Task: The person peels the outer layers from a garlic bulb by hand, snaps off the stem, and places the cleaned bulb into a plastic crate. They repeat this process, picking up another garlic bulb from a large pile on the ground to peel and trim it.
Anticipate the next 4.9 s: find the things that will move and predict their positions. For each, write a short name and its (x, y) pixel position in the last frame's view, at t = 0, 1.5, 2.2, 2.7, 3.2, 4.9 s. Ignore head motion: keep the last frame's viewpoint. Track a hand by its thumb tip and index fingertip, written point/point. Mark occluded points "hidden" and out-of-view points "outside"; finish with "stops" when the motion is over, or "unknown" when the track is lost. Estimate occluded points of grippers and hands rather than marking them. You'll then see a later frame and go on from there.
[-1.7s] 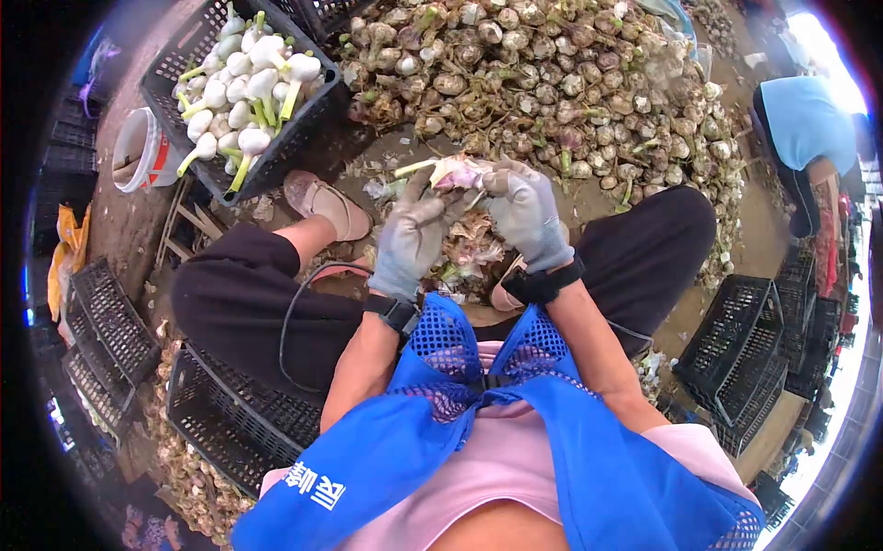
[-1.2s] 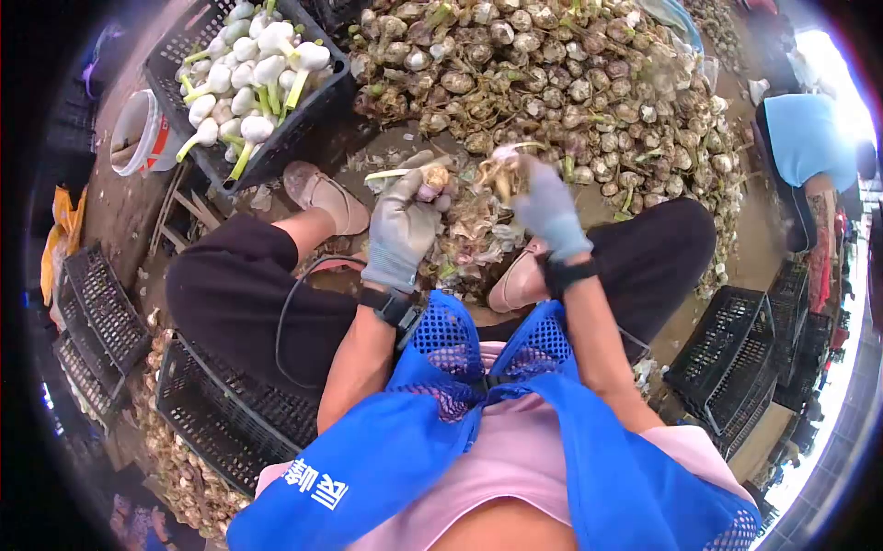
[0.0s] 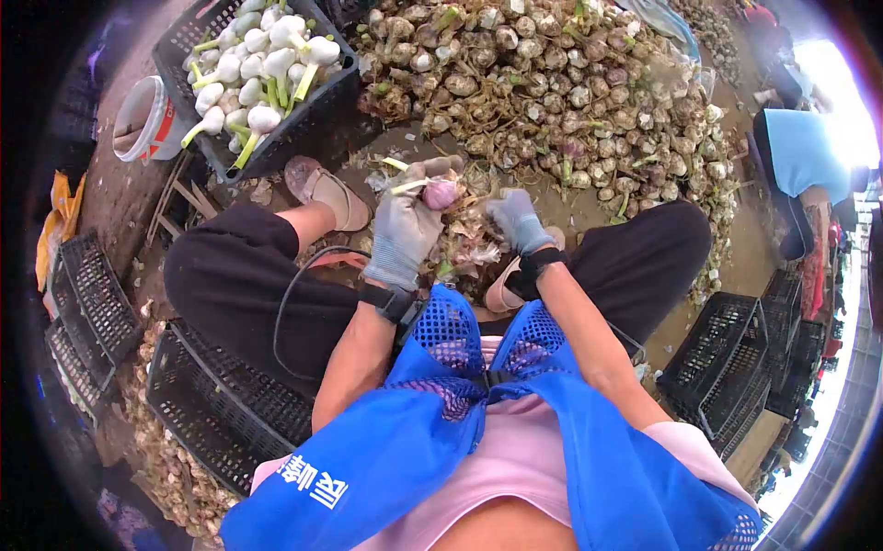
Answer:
purple garlic bulb: (441, 193) (425, 189) (426, 199) (434, 190) (423, 201) (421, 193)
left hand: (421, 166)/(444, 160) (397, 159)/(416, 171) (384, 150)/(407, 177) (400, 153)/(420, 171) (393, 153)/(412, 176) (408, 169)/(424, 172)
right hand: (490, 204)/(492, 200) (472, 219)/(468, 214) (469, 202)/(470, 206) (444, 199)/(446, 170) (470, 196)/(467, 184) (456, 203)/(453, 207)

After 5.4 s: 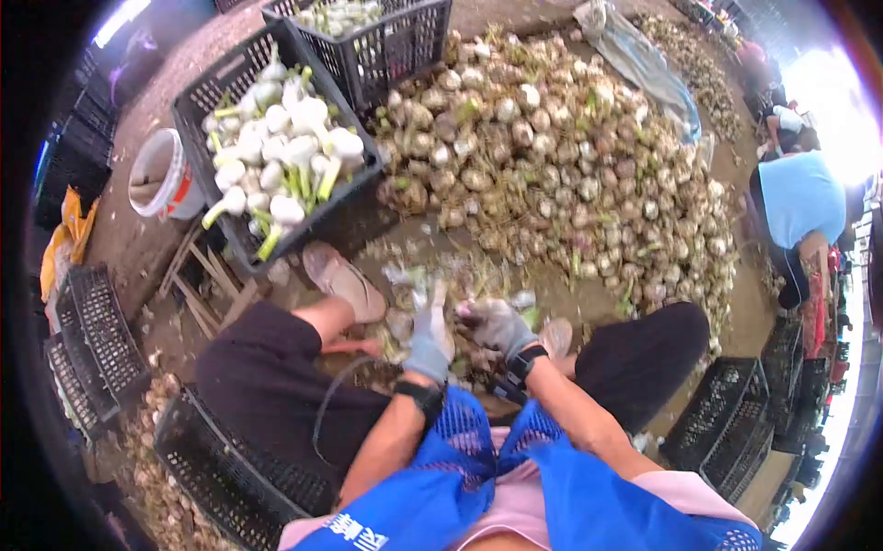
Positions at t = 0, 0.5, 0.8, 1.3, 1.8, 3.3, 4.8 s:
small sprouted garlic bulb: hidden hidden hidden (479, 284) (472, 306) (455, 298) (467, 314)
left hand: (434, 285)/(445, 284) (441, 279)/(448, 281) (454, 278)/(468, 290) (456, 280)/(471, 280) (484, 300)/(479, 278) (431, 280)/(452, 275) (456, 291)/(481, 298)
right hand: (463, 302)/(456, 296) (459, 207)/(463, 201) (540, 243)/(548, 243) (494, 284)/(498, 262) (495, 291)/(486, 286) (492, 314)/(487, 286) (505, 296)/(493, 290)

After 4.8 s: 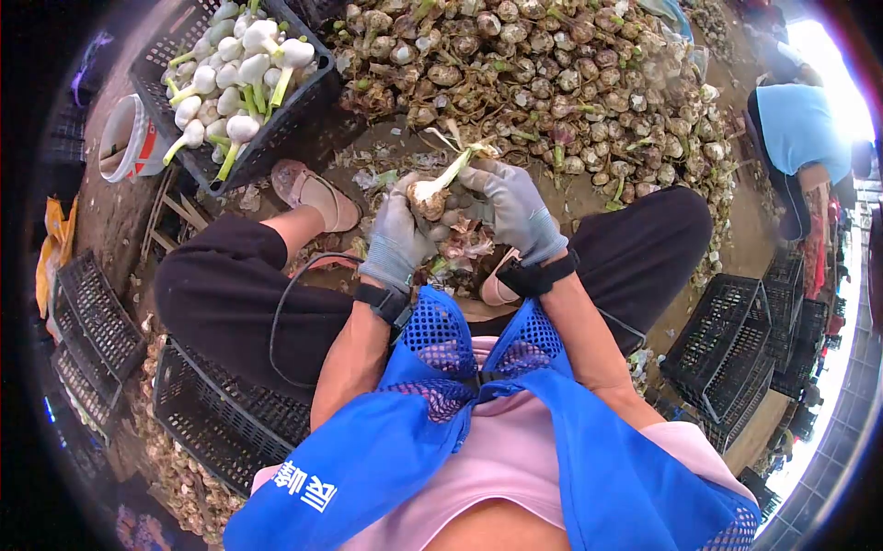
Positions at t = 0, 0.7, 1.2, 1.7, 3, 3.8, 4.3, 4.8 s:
small sprouted garlic bulb: (428, 197) (440, 217) (438, 217) (443, 219) (445, 182) (458, 185) (440, 176) (710, 196)
left hand: (415, 173)/(444, 178) (437, 186)/(441, 186) (444, 194)/(447, 194) (437, 193)/(444, 189) (421, 163)/(434, 158) (435, 173)/(443, 167) (399, 162)/(416, 166) (439, 161)/(463, 151)
right hand: (468, 171)/(455, 167) (476, 185)/(461, 192) (475, 184)/(461, 186) (478, 182)/(464, 187) (494, 160)/(473, 155) (499, 163)/(485, 158) (492, 179)/(495, 181) (722, 216)/(724, 199)

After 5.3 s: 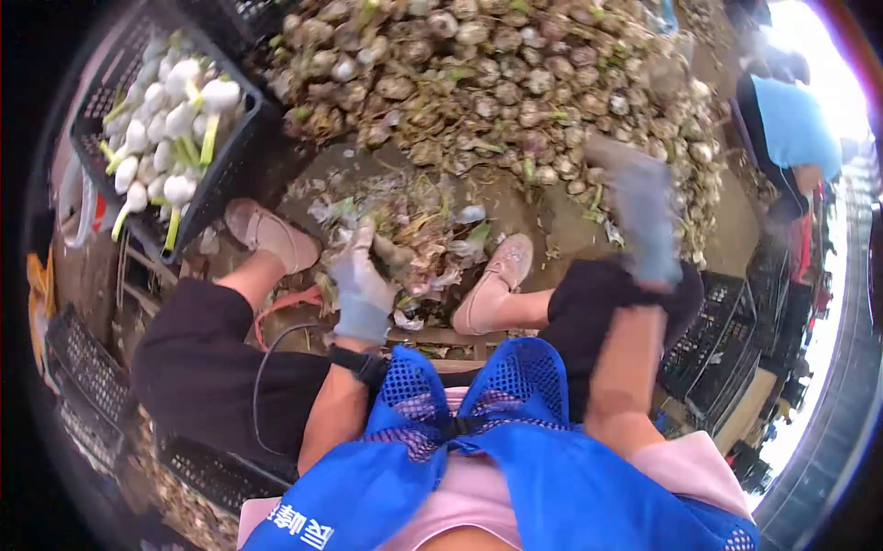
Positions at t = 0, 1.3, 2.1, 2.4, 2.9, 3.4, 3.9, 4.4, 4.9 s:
large white garlic bulb with thick stem: hidden (382, 245) (380, 253) (358, 262) (340, 256) (373, 260) (373, 265) (357, 266) (368, 252)
left hand: (364, 224)/(375, 240) (398, 254)/(379, 211) (377, 253)/(375, 221) (320, 234)/(357, 234) (324, 251)/(352, 225) (352, 231)/(365, 221) (334, 239)/(357, 229) (319, 233)/(347, 223) (335, 235)/(347, 222)
right hand: (611, 175)/(596, 157) (406, 217)/(397, 214) (423, 228)/(409, 224) (395, 247)/(387, 235) (398, 264)/(384, 247) (416, 254)/(405, 245) (398, 259)/(399, 246) (396, 267)/(382, 226) (400, 271)/(394, 260)

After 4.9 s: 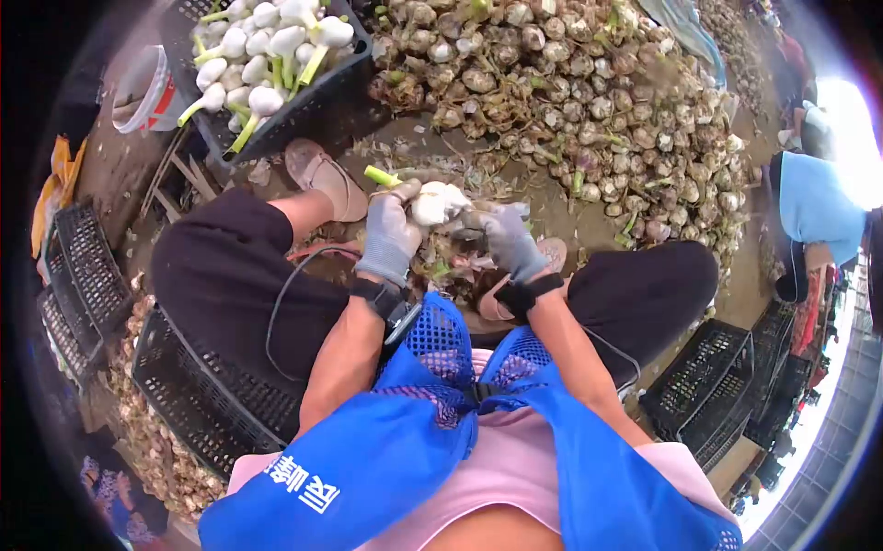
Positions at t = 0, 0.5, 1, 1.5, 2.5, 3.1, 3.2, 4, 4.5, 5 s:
large white garlic bulb with thick stem: (437, 204) (418, 202) (480, 149) hidden hidden hidden hidden hidden hidden hidden
left hand: (413, 179)/(426, 171) (383, 162)/(402, 180) (443, 220)/(436, 222) (484, 249)/(476, 237) (437, 180)/(452, 176) (436, 176)/(450, 176) (449, 174)/(452, 169) (427, 174)/(434, 177) (454, 181)/(451, 178) (446, 178)/(446, 177)
right hand: (461, 230)/(456, 220) (453, 218)/(464, 185) (477, 150)/(472, 134) (504, 161)/(514, 158) (486, 185)/(472, 180) (487, 181)/(476, 176) (485, 188)/(475, 183) (523, 188)/(523, 177) (482, 184)/(473, 181) (481, 199)/(472, 195)

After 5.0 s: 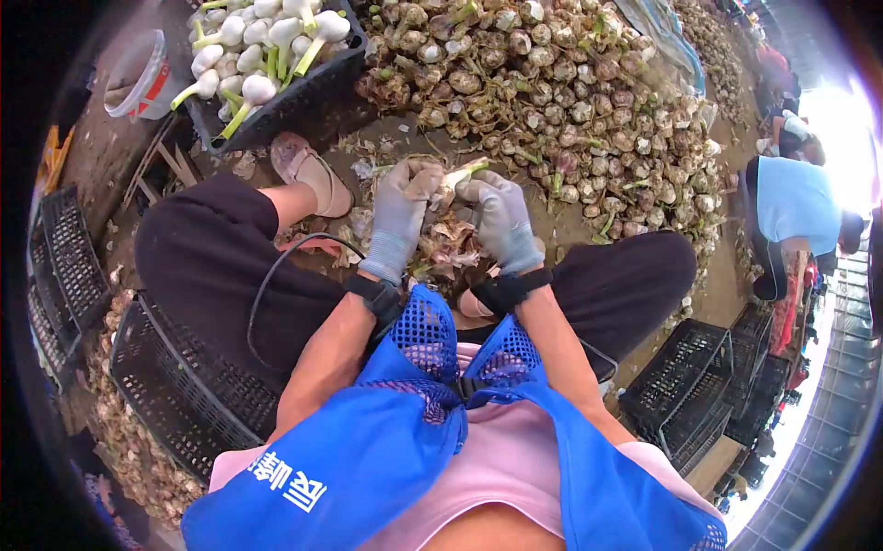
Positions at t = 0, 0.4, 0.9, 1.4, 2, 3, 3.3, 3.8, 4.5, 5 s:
small white garlic bulb with green stem: (440, 193) (438, 194) (450, 192) (449, 196) (414, 187) (418, 193) (435, 201) (408, 187) (424, 189) (412, 184)
left hand: (435, 168)/(434, 168) (417, 165)/(445, 188) (429, 172)/(443, 175) (453, 177)/(454, 176) (409, 170)/(425, 165) (418, 169)/(414, 167) (434, 179)/(434, 175) (396, 162)/(410, 161) (418, 161)/(422, 161) (402, 171)/(417, 171)
right hand: (467, 190)/(458, 186) (469, 195)/(454, 189) (469, 198)/(460, 193) (474, 193)/(467, 185) (462, 183)/(461, 167) (454, 204)/(450, 182) (460, 202)/(455, 183) (455, 217)/(454, 207) (454, 185)/(442, 178) (454, 200)/(450, 162)

